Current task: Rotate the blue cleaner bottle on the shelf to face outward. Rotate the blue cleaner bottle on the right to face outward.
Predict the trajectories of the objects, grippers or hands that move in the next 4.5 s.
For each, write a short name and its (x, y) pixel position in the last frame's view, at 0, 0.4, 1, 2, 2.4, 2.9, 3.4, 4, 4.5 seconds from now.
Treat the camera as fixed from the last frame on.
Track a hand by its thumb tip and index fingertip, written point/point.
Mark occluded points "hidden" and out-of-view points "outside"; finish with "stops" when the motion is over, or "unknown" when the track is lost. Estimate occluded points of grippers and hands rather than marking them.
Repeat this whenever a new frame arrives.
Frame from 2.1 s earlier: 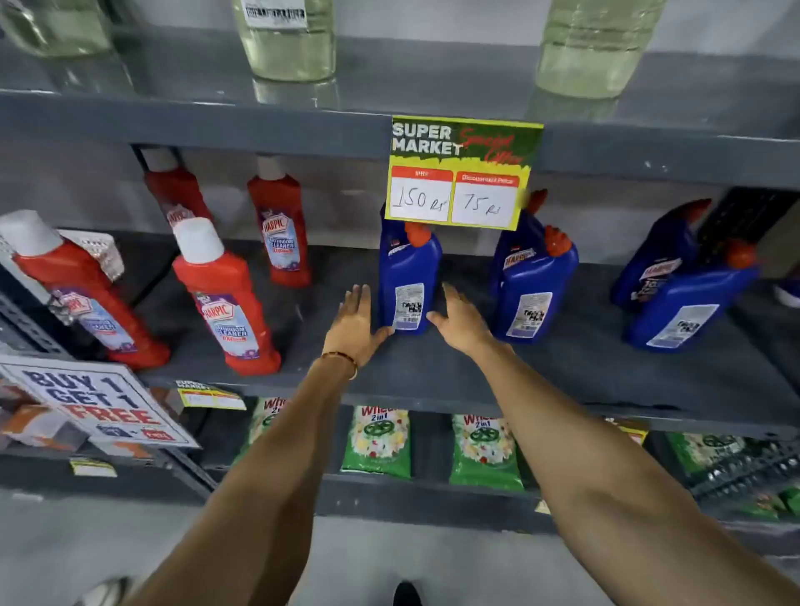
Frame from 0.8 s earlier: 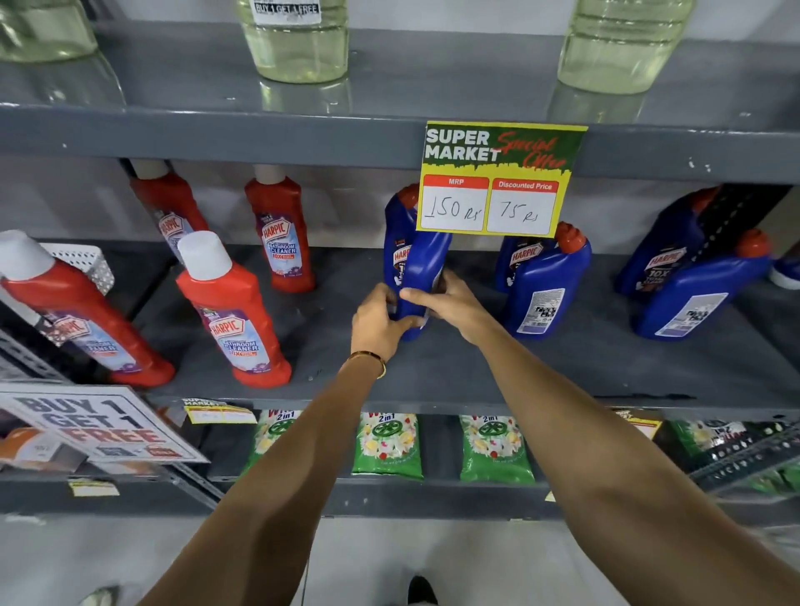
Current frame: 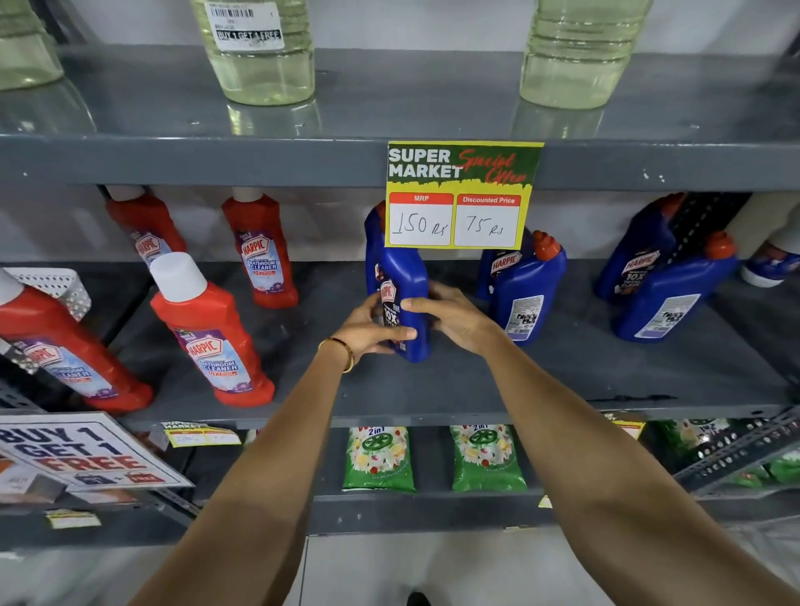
blue Harpic cleaner bottle: (526, 292) (526, 292) (526, 292) (526, 292) (525, 290) (529, 270) (555, 272) (542, 277) (527, 292)
left hand: (417, 336)/(402, 299) (415, 326)/(382, 301) (395, 334)/(368, 315) (473, 346)/(437, 329) (518, 325)/(489, 306) (535, 301)/(506, 294) (534, 311)/(526, 293) (552, 312)/(512, 275) (524, 319)/(497, 298)
right hand: (399, 308)/(395, 290) (406, 307)/(414, 286) (402, 317)/(406, 295) (526, 326)/(546, 317) (530, 315)/(530, 300) (532, 283)/(534, 269) (540, 285)/(544, 267) (544, 287)/(534, 276) (544, 304)/(539, 283)

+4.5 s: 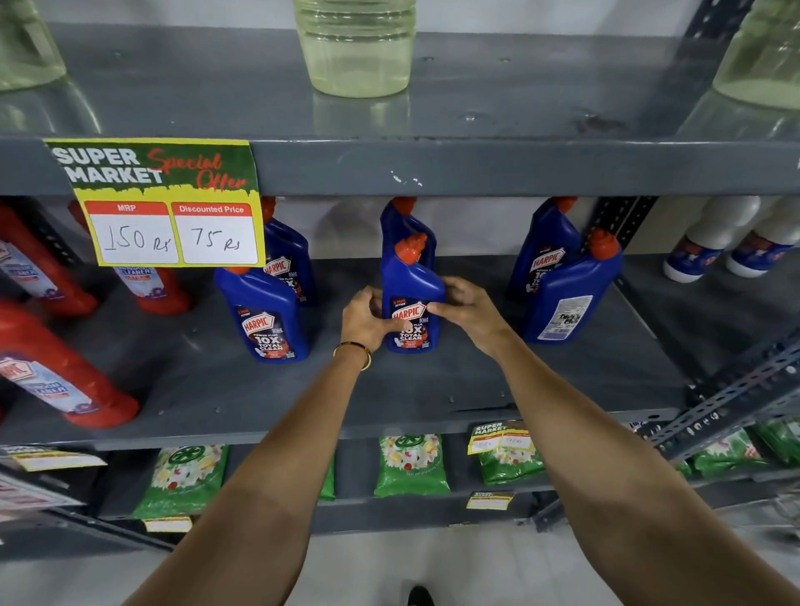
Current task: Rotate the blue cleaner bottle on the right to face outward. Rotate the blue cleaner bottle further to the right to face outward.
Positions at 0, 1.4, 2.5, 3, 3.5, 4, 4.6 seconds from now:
blue Harpic cleaner bottle: (571, 294) (571, 294) (592, 272) (607, 287) (602, 290) (584, 292) (572, 289)
left hand: (411, 325)/(387, 302) (531, 324)/(497, 294) (589, 308)/(568, 286) (607, 302)/(574, 273) (606, 312)/(576, 294) (586, 317)/(552, 300) (568, 332)/(545, 320)
right hand: (428, 309)/(429, 286) (571, 313)/(586, 308) (598, 281)/(584, 280) (594, 293)/(586, 281) (603, 299)/(599, 278) (596, 307)/(591, 273) (580, 331)/(574, 314)

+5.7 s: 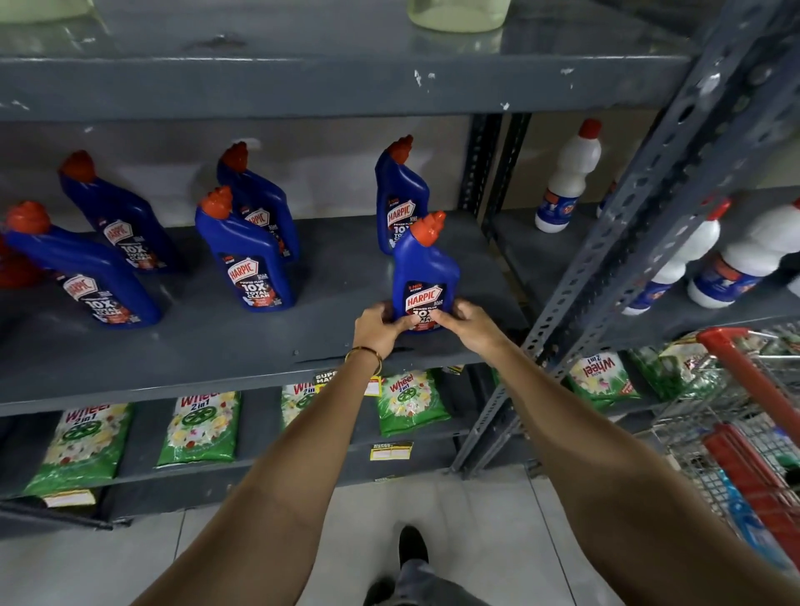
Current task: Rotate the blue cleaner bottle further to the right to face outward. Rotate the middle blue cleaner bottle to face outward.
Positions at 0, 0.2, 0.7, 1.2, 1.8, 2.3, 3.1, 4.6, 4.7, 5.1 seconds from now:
blue Harpic cleaner bottle: (245, 255) (245, 255) (245, 255) (245, 255) (245, 255) (245, 255) (247, 255) (244, 303) stops
left hand: (419, 316)/(405, 310) (421, 324)/(402, 316) (419, 328)/(402, 319) (419, 329)/(399, 317) (398, 340)/(374, 319) (252, 340)/(242, 328) (234, 296)/(224, 287) (240, 348)/(236, 340) stops
right hand: (430, 313)/(431, 304) (432, 320)/(433, 311) (431, 323)/(433, 314) (431, 326)/(432, 318) (430, 334)/(441, 319) (386, 351)/(403, 356) (274, 293)/(287, 289) (271, 336)/(285, 343) stops

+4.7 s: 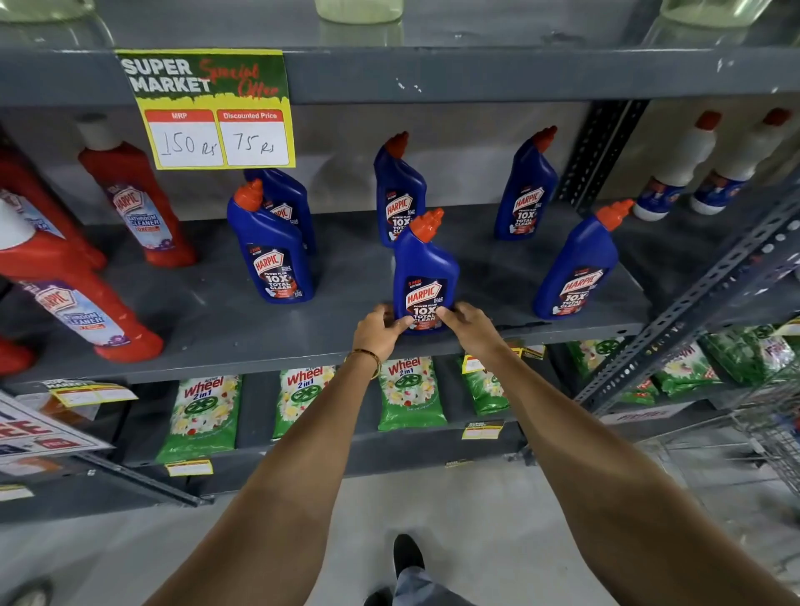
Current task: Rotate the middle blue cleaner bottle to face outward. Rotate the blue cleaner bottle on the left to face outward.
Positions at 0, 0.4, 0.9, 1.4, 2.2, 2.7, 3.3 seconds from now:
blue Harpic cleaner bottle: (270, 250) (270, 250) (270, 250) (270, 250) (271, 246) (269, 271) (264, 292)
left hand: (413, 317)/(398, 312) (414, 318)/(398, 313) (380, 322)/(365, 312) (254, 325)/(249, 319) (261, 280)/(258, 279) (258, 304)/(257, 308) (249, 328)/(246, 330)
right hand: (437, 307)/(440, 315) (437, 308)/(440, 314) (434, 318)/(445, 324) (343, 327)/(352, 345) (286, 282)/(303, 283) (290, 303)/(300, 307) (287, 327)/(301, 330)

